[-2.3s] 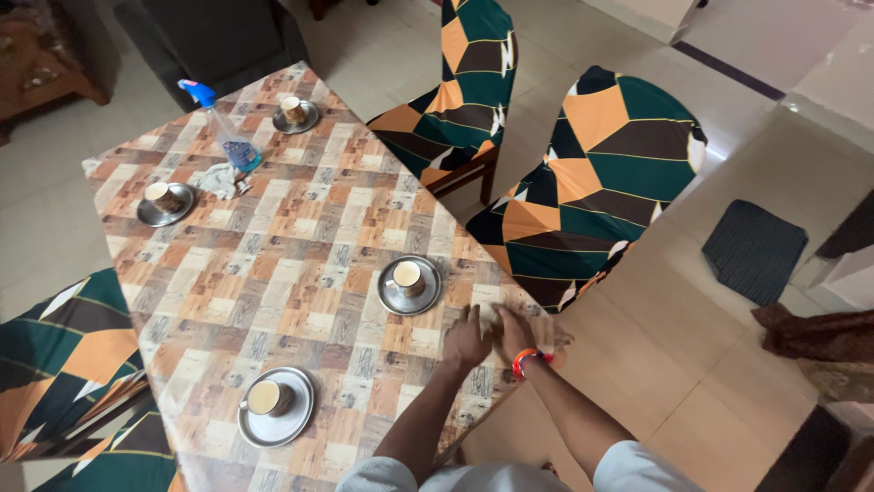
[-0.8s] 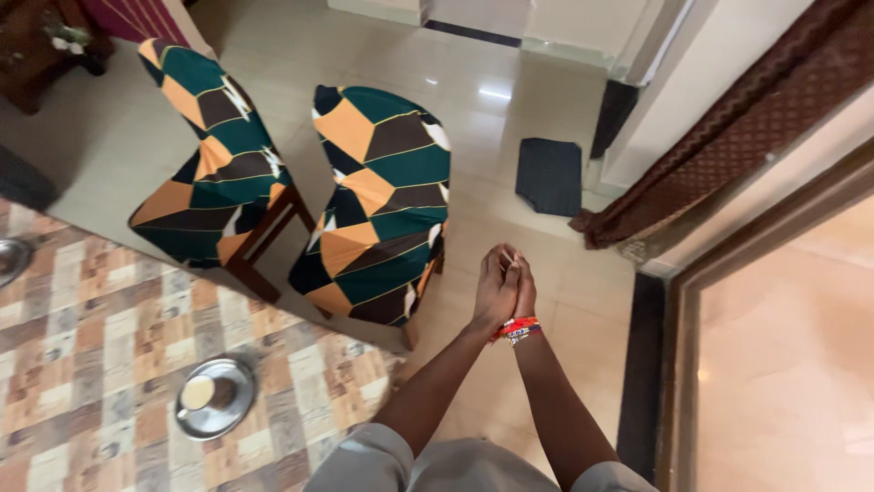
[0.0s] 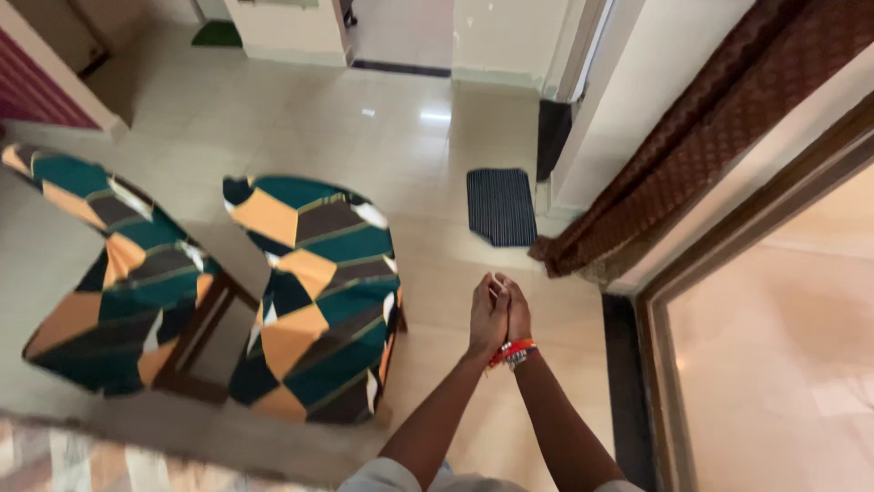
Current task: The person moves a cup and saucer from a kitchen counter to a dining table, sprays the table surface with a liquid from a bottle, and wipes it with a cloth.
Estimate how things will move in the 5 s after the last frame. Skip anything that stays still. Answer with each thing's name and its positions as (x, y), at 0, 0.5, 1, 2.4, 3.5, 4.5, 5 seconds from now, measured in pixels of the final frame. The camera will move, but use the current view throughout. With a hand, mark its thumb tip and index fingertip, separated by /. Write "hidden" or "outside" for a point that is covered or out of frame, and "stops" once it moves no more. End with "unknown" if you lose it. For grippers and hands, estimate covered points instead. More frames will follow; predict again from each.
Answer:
left hand: (503, 291)/(489, 274) (473, 223)/(461, 211) (472, 183)/(469, 180) (456, 70)/(442, 71) (401, 38)/(390, 40) (266, 67)/(268, 66) (226, 53)/(221, 55)
right hand: (511, 287)/(496, 278) (484, 223)/(471, 218) (480, 188)/(466, 187) (462, 70)/(453, 74) (406, 45)/(407, 45) (277, 54)/(279, 53) (230, 39)/(235, 41)

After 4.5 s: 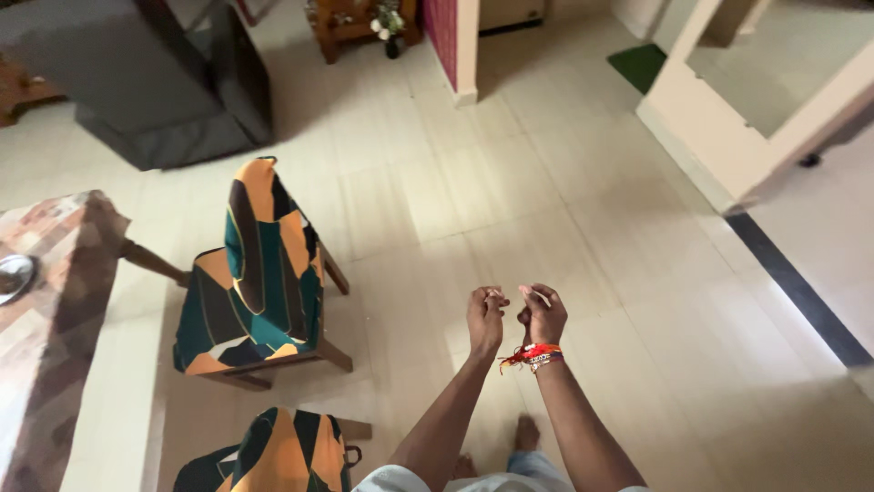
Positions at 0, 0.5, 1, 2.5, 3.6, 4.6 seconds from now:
left hand: (491, 294)/(498, 291) (486, 226)/(478, 223) (456, 198)/(465, 200) (369, 86)/(367, 89) (298, 52)/(305, 55) (228, 31)/(224, 38)
right hand: (525, 290)/(532, 287) (513, 210)/(517, 213) (490, 171)/(480, 175) (379, 58)/(377, 60) (315, 27)/(313, 31) (229, 12)/(229, 15)

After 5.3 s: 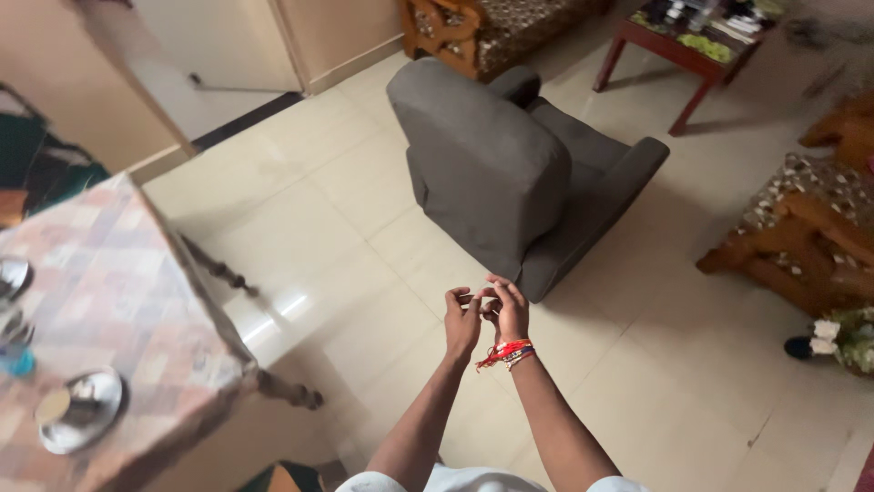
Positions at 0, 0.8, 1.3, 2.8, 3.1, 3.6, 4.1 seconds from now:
left hand: (476, 297)/(466, 292) (373, 226)/(365, 225) (321, 211)/(313, 217) (159, 248)/(153, 257) (160, 251)/(145, 262) (122, 278)/(97, 294) (119, 291)/(82, 312)
right hand: (498, 284)/(490, 279) (391, 216)/(384, 218) (330, 188)/(323, 193) (150, 203)/(150, 211) (141, 219)/(140, 226) (122, 274)/(107, 274) (147, 274)/(115, 276)

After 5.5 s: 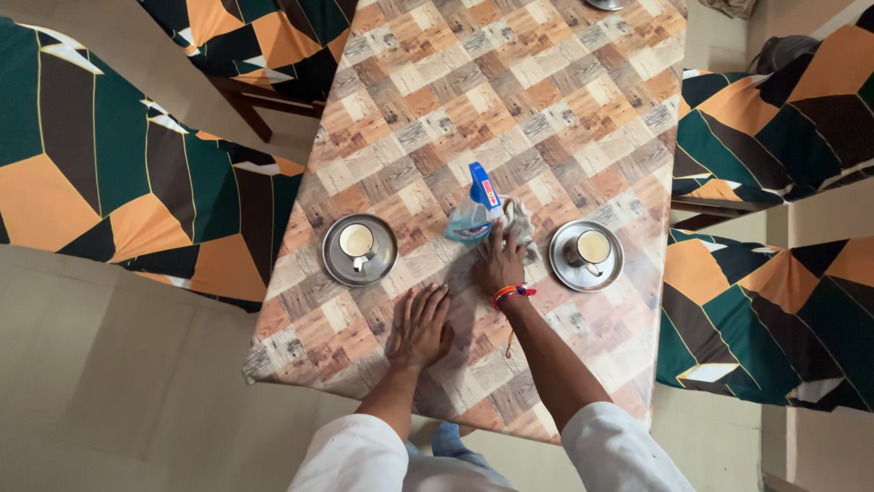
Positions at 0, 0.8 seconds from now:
crumpled gray-white cloth: (515, 230) (475, 291)
right hand: (480, 263)/(494, 225) (461, 316)/(470, 297)

